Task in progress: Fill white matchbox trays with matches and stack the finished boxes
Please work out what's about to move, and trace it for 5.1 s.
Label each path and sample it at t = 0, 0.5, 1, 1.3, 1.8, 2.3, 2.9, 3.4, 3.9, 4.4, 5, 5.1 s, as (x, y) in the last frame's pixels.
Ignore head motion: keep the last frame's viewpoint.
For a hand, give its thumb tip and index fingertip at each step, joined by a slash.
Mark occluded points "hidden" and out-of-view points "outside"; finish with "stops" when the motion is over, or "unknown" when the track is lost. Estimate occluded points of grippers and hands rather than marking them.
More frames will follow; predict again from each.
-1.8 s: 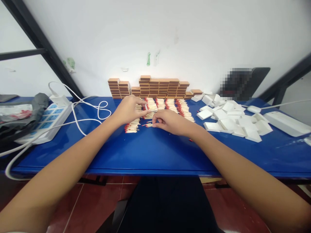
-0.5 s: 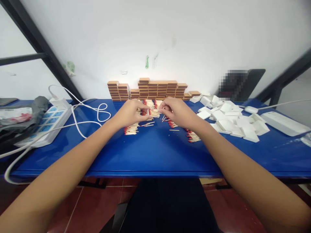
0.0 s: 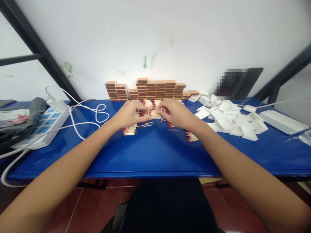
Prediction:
white matchbox tray with matches: (154, 114) (148, 116) stops
left hand: (154, 119)/(151, 115) (147, 111)/(145, 108) (149, 112)/(145, 110) (148, 113)/(145, 111) (148, 113)/(144, 112) (148, 113)/(146, 109) (148, 112)/(145, 109) (148, 113)/(146, 109) (148, 113)/(144, 112) stops
right hand: (158, 111)/(160, 115) (150, 125)/(151, 125) (151, 122)/(147, 125) (151, 125)/(145, 127) (154, 125)/(146, 127) (156, 126)/(156, 128) (154, 121)/(155, 124) (149, 125)/(150, 126) (150, 127)/(152, 129) stops

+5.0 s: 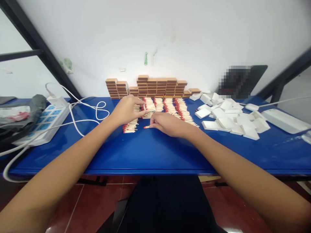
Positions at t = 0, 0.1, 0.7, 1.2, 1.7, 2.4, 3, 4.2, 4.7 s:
white matchbox tray with matches: (148, 115) (148, 114) (148, 115) (152, 110) (155, 114) (155, 122) stops
small bunch of red-tipped matches: (148, 127) (148, 127) (148, 127) (155, 107) (156, 111) hidden hidden hidden hidden
left hand: (148, 111)/(144, 111) (148, 111)/(144, 110) (148, 112)/(145, 108) (152, 114)/(148, 112) (153, 118)/(152, 113) (152, 127)/(151, 122) (151, 118)/(150, 122) stops
right hand: (151, 125)/(153, 127) (151, 125)/(153, 127) (150, 126)/(153, 128) (159, 107)/(161, 110) (159, 109)/(160, 112) (160, 120)/(162, 121) (159, 118)/(161, 120) (161, 119)/(159, 122) (161, 121)/(159, 123)

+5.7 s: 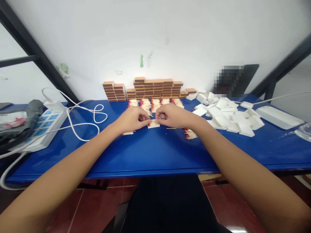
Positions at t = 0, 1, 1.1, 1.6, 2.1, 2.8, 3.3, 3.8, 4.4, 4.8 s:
white matchbox tray with matches: (154, 124) (153, 125) (153, 125) (154, 124) (152, 125) (152, 126) (153, 125) (153, 114) stops
orange matchbox sleeve: (190, 90) (190, 90) (190, 90) (190, 90) (190, 90) (190, 90) (187, 89) (166, 104) (164, 105) (164, 107)
left hand: (151, 122)/(149, 124) (149, 122)/(149, 125) (150, 122)/(148, 125) (153, 125)/(149, 124) (149, 128)/(147, 123) (150, 130)/(148, 125) (151, 131)/(148, 125) (151, 120)/(147, 116) (152, 119)/(149, 113) (153, 119)/(151, 111)
right hand: (157, 122)/(159, 123) (160, 123)/(156, 125) (160, 123)/(157, 124) (161, 119)/(160, 121) (192, 84)/(192, 88) (185, 91)/(194, 88) (188, 88)/(193, 90) (166, 99)/(178, 108) (164, 99)/(172, 109) (165, 100)/(170, 109)

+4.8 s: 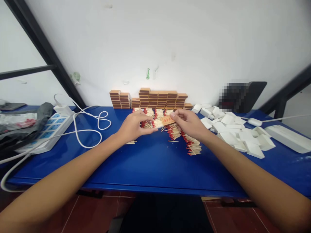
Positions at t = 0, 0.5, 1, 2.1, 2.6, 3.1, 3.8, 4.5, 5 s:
orange matchbox sleeve: (168, 120) (163, 122) (158, 124) (123, 87) (122, 88) stops
left hand: (155, 130)/(154, 122) (157, 129)/(156, 119) (160, 135)/(159, 117) (122, 89)/(120, 87) (123, 91)/(126, 91) (125, 95)/(129, 96) (129, 103)/(108, 91) (129, 103)/(107, 90) (129, 103)/(104, 90)
right hand: (169, 113)/(173, 121) (166, 117)/(171, 125) (162, 119)/(155, 123) (170, 113)/(167, 115) (170, 114)/(169, 119) (169, 115)/(169, 119) (170, 115)/(170, 118) (172, 115)/(171, 119) (172, 115)/(172, 120)

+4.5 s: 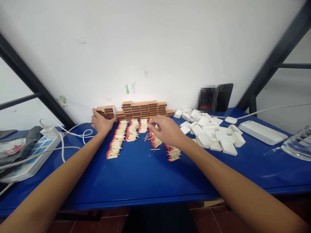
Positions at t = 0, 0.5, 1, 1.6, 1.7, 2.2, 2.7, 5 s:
left hand: (116, 118)/(93, 108) (116, 117)/(91, 109) (116, 113)/(91, 108) (115, 111)/(95, 110) stops

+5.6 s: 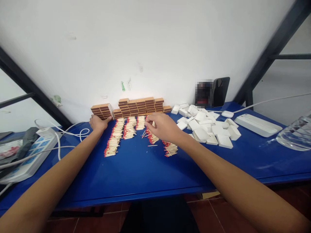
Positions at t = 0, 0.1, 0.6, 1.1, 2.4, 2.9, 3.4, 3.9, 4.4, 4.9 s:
left hand: (111, 118)/(96, 115) (111, 118)/(94, 115) (113, 117)/(106, 101) (115, 117)/(118, 106) (119, 121)/(122, 122) (121, 120)/(123, 121) (121, 120)/(120, 123) (119, 120)/(119, 124) (119, 118)/(117, 121) (117, 116)/(116, 108)

